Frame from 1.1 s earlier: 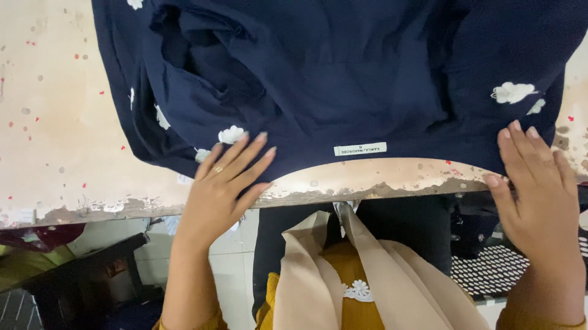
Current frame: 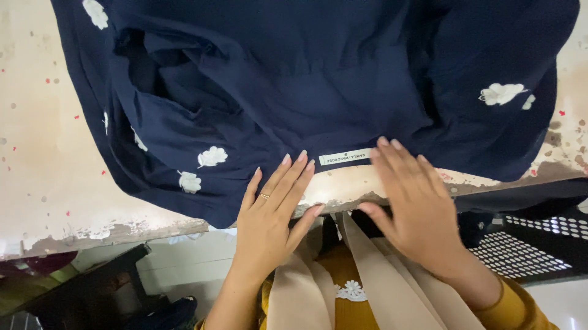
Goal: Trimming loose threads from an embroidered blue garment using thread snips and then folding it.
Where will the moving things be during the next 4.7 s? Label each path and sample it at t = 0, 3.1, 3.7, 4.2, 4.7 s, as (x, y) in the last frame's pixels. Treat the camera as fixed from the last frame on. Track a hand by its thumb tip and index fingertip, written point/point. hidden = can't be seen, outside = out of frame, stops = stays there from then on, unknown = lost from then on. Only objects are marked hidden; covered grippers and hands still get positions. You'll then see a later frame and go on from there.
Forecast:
navy garment with white embroidery: (312, 96) (292, 79) (300, 63) (287, 53) (288, 53)
left hand: (319, 203)/(313, 167) (131, 149)/(152, 153) (162, 181)/(127, 150) (246, 164)/(258, 133) (283, 179)/(270, 139)

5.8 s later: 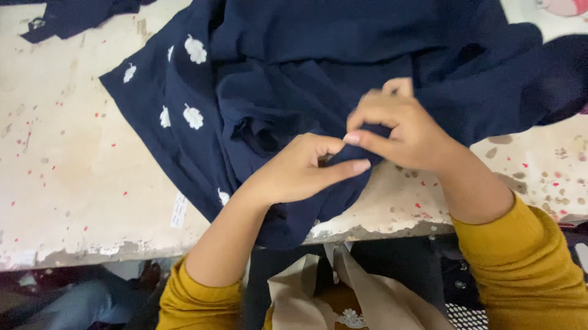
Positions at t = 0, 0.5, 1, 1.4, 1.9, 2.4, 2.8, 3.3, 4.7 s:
navy garment with white embroidery: (340, 87) (320, 97) (281, 84) (273, 70) (270, 83) (272, 87) (270, 89) stops
thread snips: hidden hidden hidden (329, 149) (337, 168) (339, 168) (340, 167) stops
left hand: (363, 166)/(314, 164) (327, 145)/(312, 171) (297, 131)/(278, 154) (288, 123)/(285, 148) (291, 134)/(287, 157) (291, 134)/(275, 157) (289, 134)/(269, 155) (288, 132)/(263, 153) (300, 131)/(281, 157)

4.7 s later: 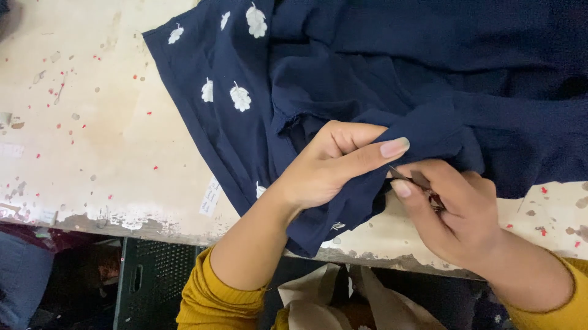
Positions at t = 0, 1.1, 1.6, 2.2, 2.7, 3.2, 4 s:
thread snips: (417, 186) (420, 186) (424, 177) (409, 201) (412, 202) (412, 199) (403, 207)
left hand: (401, 145)/(363, 171) (399, 148)/(379, 177) (406, 149)/(381, 176) (401, 155)/(375, 183) (398, 156)/(359, 177) (400, 158)/(395, 182) (405, 162)/(389, 195)
right hand: (404, 185)/(401, 178) (407, 187)/(400, 176) (411, 181)/(418, 190) (399, 202)/(393, 199) (399, 202)/(391, 198) (399, 200)/(390, 195) (407, 205)/(396, 187)

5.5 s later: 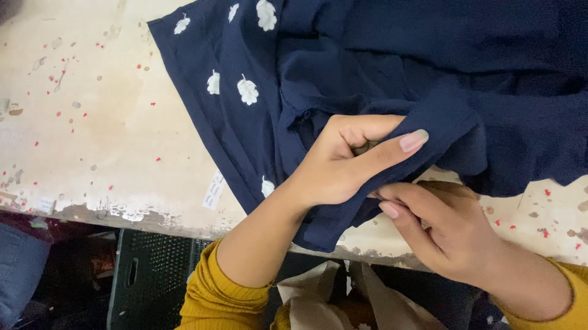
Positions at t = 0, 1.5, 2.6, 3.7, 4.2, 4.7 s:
navy garment with white embroidery: (380, 85) (385, 86) (392, 90) stops
thread snips: (404, 207) (405, 205) (472, 185) hidden (419, 196) (419, 197)
left hand: (418, 140)/(378, 168) (421, 141)/(385, 169) (422, 127)/(383, 160) (420, 129)/(443, 126) (428, 138)/(420, 166) (427, 141)/(416, 168)
right hand: (389, 208)/(381, 193) (391, 204)/(385, 192) (408, 164)/(413, 162) (430, 204)/(411, 202) (405, 200)/(392, 197) (404, 199)/(391, 197)

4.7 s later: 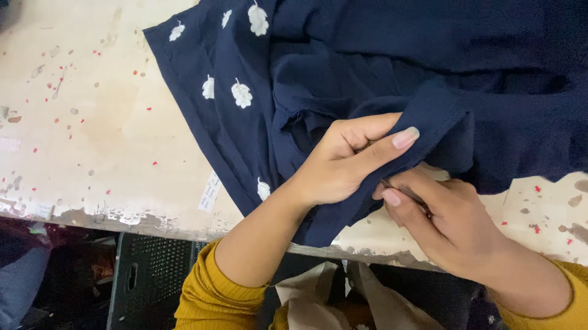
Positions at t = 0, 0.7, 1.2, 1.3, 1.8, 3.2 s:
navy garment with white embroidery: (375, 88) (374, 88) (372, 88) (371, 88) (374, 90) (395, 86)
thread snips: (408, 194) (406, 194) (402, 205) (403, 205) (469, 185) outside
left hand: (410, 139)/(400, 166) (410, 140)/(413, 163) (412, 142)/(409, 167) (413, 143)/(409, 170) (408, 139)/(414, 162) (389, 162)/(394, 135)
right hand: (393, 197)/(381, 195) (392, 190)/(381, 202) (397, 192)/(380, 207) (399, 194)/(380, 208) (412, 171)/(422, 151) (535, 93)/(583, 67)

